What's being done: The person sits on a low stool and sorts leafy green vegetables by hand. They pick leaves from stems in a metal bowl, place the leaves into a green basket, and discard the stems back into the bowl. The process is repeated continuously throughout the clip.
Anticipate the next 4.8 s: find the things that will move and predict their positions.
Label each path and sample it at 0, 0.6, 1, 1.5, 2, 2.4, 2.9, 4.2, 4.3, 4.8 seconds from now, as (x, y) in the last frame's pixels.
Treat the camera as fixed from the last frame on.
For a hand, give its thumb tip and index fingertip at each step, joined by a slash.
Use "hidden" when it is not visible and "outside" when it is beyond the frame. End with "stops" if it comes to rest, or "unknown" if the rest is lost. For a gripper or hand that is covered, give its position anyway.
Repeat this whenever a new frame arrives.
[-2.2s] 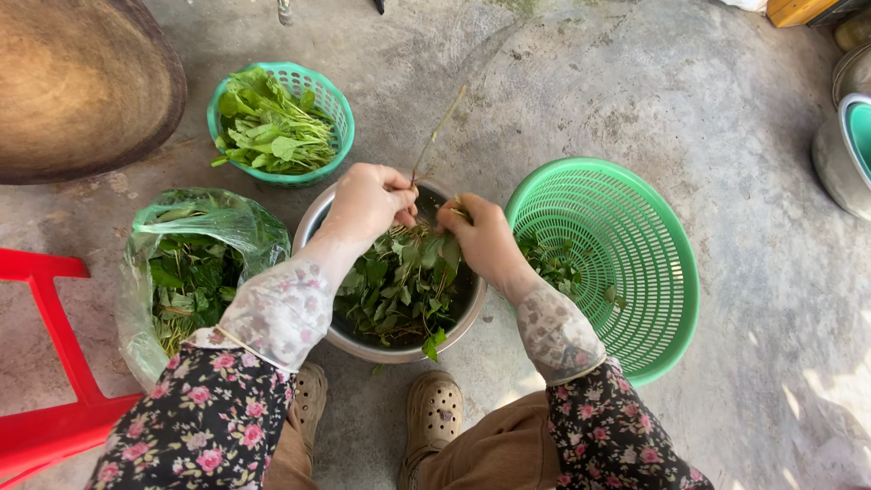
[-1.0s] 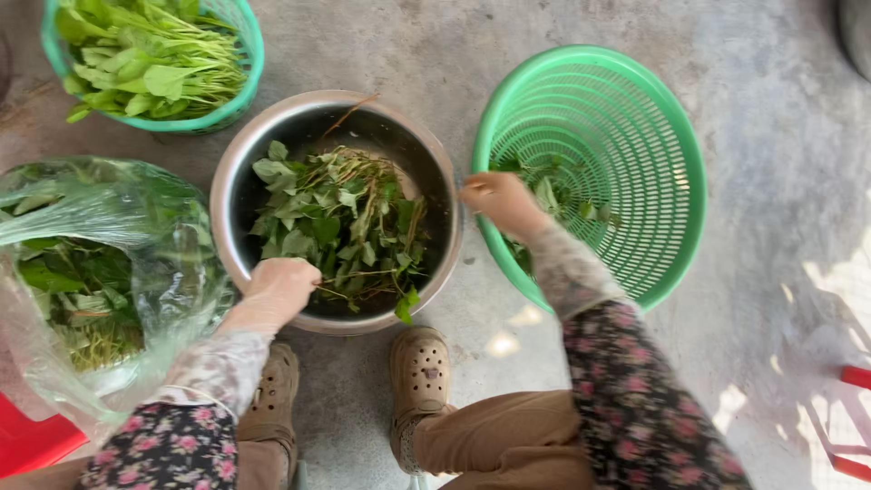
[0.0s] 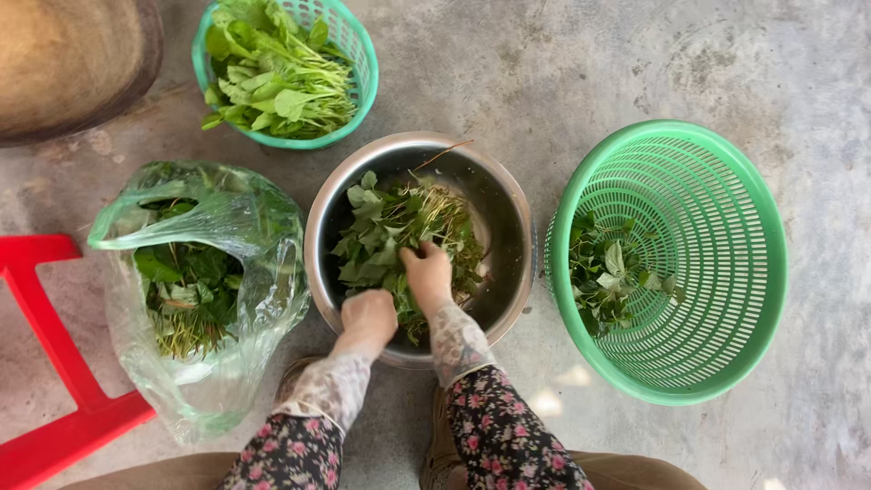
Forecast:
leafy green sprig: hidden (396, 240) (412, 238) (448, 271) (447, 265) (447, 246) (445, 241) (471, 296) hidden hidden
left hand: (385, 313)/(382, 314) (381, 230)/(379, 237) (417, 199)/(414, 189) (453, 222)/(439, 223) (448, 226)/(443, 220) (436, 207)/(430, 204) (437, 211)/(431, 208) (462, 287)/(458, 284) (458, 288)/(438, 274) (391, 225)/(386, 225)
right hand: (404, 249)/(420, 241) (410, 218)/(413, 215) (415, 221)/(408, 221) (485, 278)/(461, 272) (471, 287)/(462, 278) (482, 247)/(463, 255) (463, 263)/(455, 255) (613, 237)/(605, 236) (626, 259)/(656, 256) (581, 277)/(580, 268)

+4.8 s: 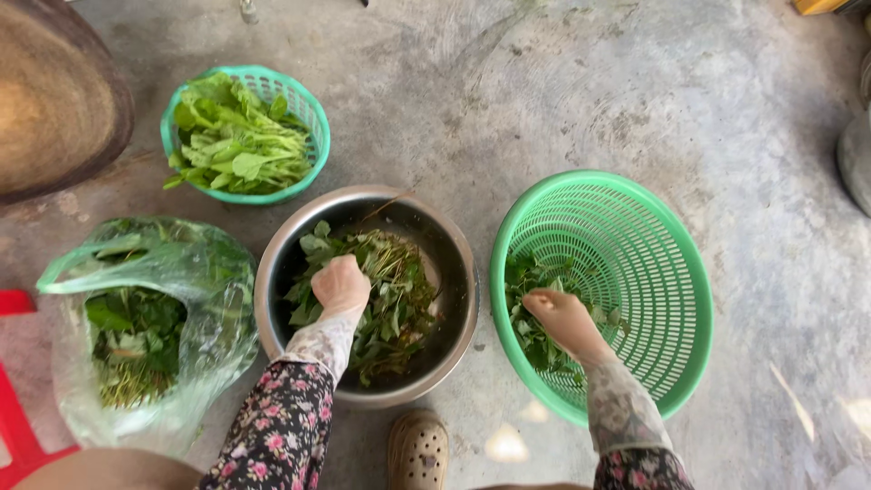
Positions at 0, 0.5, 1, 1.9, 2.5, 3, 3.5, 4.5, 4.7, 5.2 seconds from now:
long-stemmed green sprig: hidden (384, 248) (398, 245) (380, 205) (435, 281) hidden hidden hidden hidden hidden
bunch of leafy stems: hidden hidden hidden hidden hidden (347, 282) (355, 260) (357, 258) (361, 254) (371, 264)
left hand: (357, 269)/(353, 269) (377, 234)/(378, 234) (389, 268)/(391, 223) (368, 198)/(371, 194) (425, 294)/(425, 296) (358, 311)/(334, 290) (344, 274)/(336, 269) (400, 237)/(391, 244) (362, 206)/(373, 221) (388, 225)/(390, 236)
right hand: (527, 304)/(530, 297) (462, 272)/(457, 255) (425, 259)/(422, 250) (418, 270)/(411, 269) (560, 263)/(570, 258) (520, 284)/(528, 279) (448, 266)/(449, 257) (352, 250)/(353, 209) (382, 236)/(378, 205) (402, 244)/(412, 223)

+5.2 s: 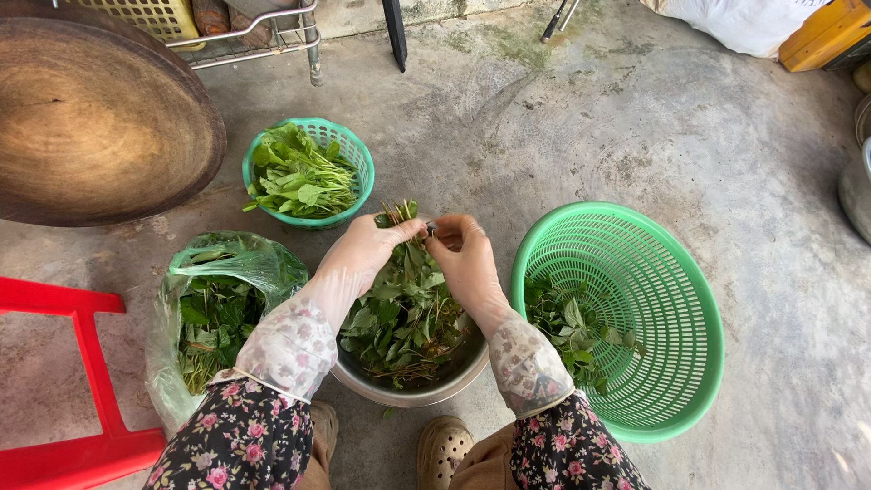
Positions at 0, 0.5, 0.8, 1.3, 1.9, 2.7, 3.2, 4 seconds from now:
bunch of leafy stems: (404, 255) (406, 255) (355, 256) (373, 263) (392, 261) (387, 258) (395, 261) (409, 264)
left hand: (420, 219)/(420, 232) (408, 213)/(414, 224) (351, 184)/(362, 195) (398, 218)/(393, 221) (417, 231)/(411, 228) (409, 217)/(403, 216) (419, 227)/(413, 228) (430, 243)/(420, 230)
right hand: (429, 238)/(438, 223) (431, 239)/(428, 235) (460, 225)/(455, 221) (457, 236)/(450, 237) (428, 268)/(419, 272) (446, 247)/(444, 247) (449, 239)/(445, 232) (447, 259)/(449, 255)

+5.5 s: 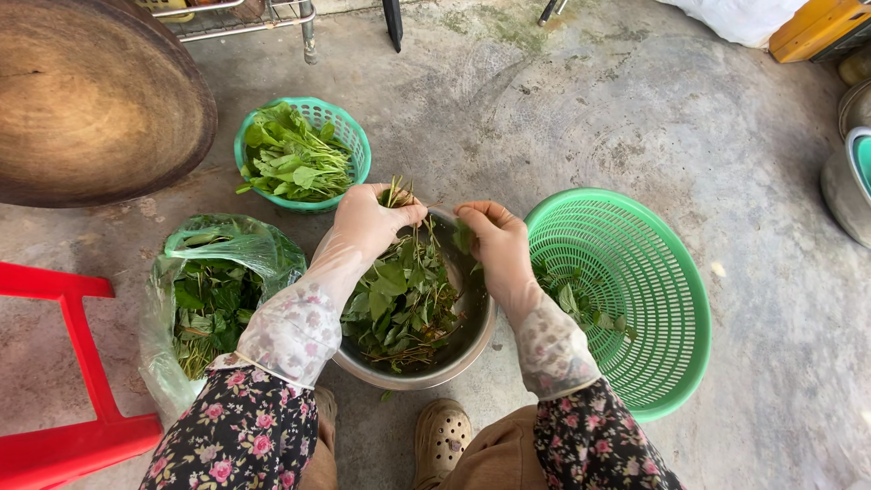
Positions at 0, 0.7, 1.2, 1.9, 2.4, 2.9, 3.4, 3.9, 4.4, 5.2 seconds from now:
bunch of leafy stems: (397, 248) (414, 266) (432, 289) (445, 276) (404, 257) (401, 251) (400, 255) (396, 242) (406, 241) (456, 264)
left hand: (423, 211)/(417, 213) (433, 235)/(421, 230) (454, 282)/(446, 270) (465, 227)/(469, 245) (411, 205)/(425, 214) (402, 198)/(417, 215) (412, 187)/(408, 223) (418, 203)/(408, 206) (424, 205)/(425, 208) (483, 244)/(478, 242)
right hand: (461, 209)/(457, 208) (447, 252)/(444, 252) (549, 266)/(551, 265) (451, 247)/(444, 246) (456, 238)/(452, 239) (424, 272)/(427, 258) (430, 261)/(429, 254) (438, 259)/(432, 260) (445, 255)/(439, 255) (499, 247)/(496, 250)

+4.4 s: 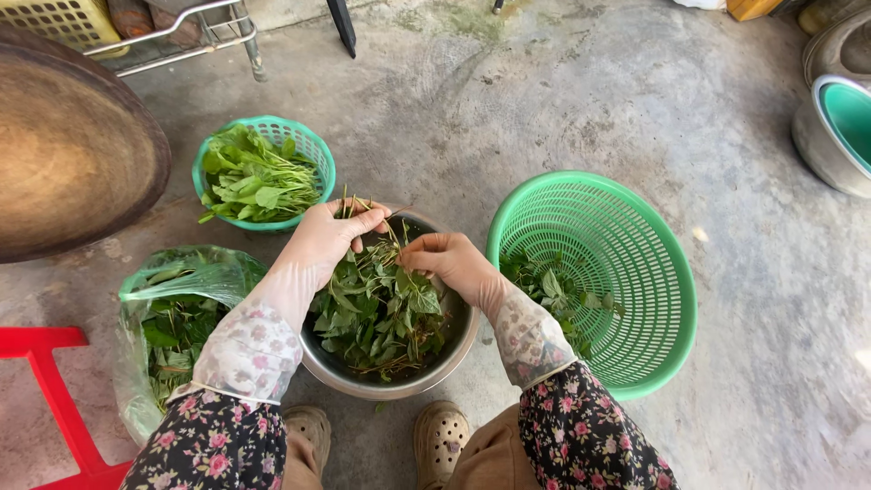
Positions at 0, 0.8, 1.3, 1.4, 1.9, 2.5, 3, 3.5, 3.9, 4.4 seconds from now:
bunch of leafy stems: (367, 252) (421, 268) (394, 273) (396, 272) (393, 276) (388, 271) (387, 272) (376, 263) (375, 255) (367, 246)
left hand: (381, 213)/(383, 216) (445, 245)/(442, 244) (414, 242)/(418, 254) (410, 242)/(417, 257) (403, 241)/(409, 252) (401, 247)/(401, 248) (399, 250)/(396, 246) (390, 233)/(386, 231) (383, 225)/(381, 226) (367, 209)/(367, 212)
right hand: (408, 261)/(403, 261) (468, 246)/(465, 248) (511, 257)/(515, 253) (470, 263)/(469, 258) (403, 272)/(403, 269) (405, 267)/(405, 260) (431, 231)/(434, 228) (389, 272)/(393, 266) (419, 240)/(416, 238) (403, 261)/(399, 260)

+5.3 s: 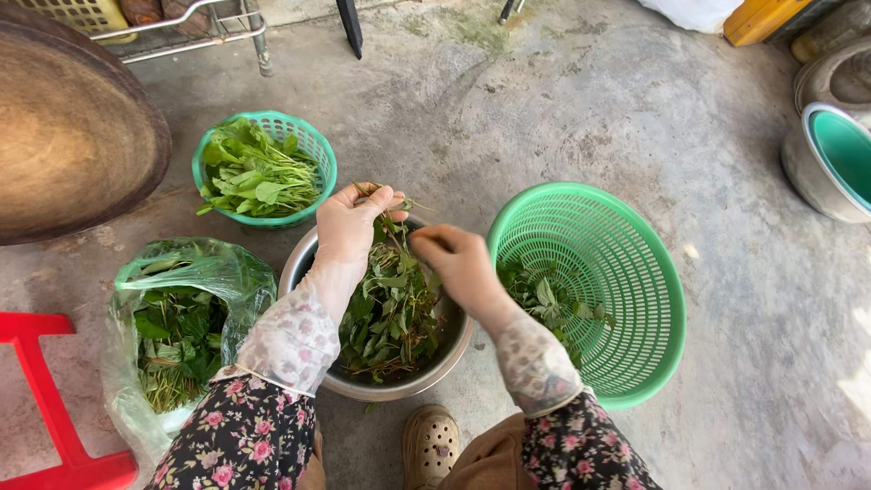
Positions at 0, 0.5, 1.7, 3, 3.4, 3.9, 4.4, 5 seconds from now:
bunch of leafy stems: (388, 225) (423, 239) hidden hidden hidden hidden hidden hidden
curved leafy sprig: hidden hidden (416, 254) (355, 154) (435, 189) (424, 185) (433, 224) (435, 268)
short leafy sprig: hidden hidden hidden (497, 224) (454, 219) (426, 230) hidden hidden
left hand: (387, 188)/(387, 193) (434, 215)/(434, 217) (386, 291)/(383, 289) (368, 216)/(369, 216) (402, 225)/(400, 224) (393, 218)/(390, 215) (402, 242)/(402, 238) (412, 277)/(412, 275)
right hand: (421, 247)/(415, 242) (480, 237)/(477, 235) (493, 262)/(493, 259) (488, 224)/(482, 223) (445, 221)/(436, 226) (429, 237)/(427, 229) (468, 219)/(470, 202) (492, 244)/(494, 242)

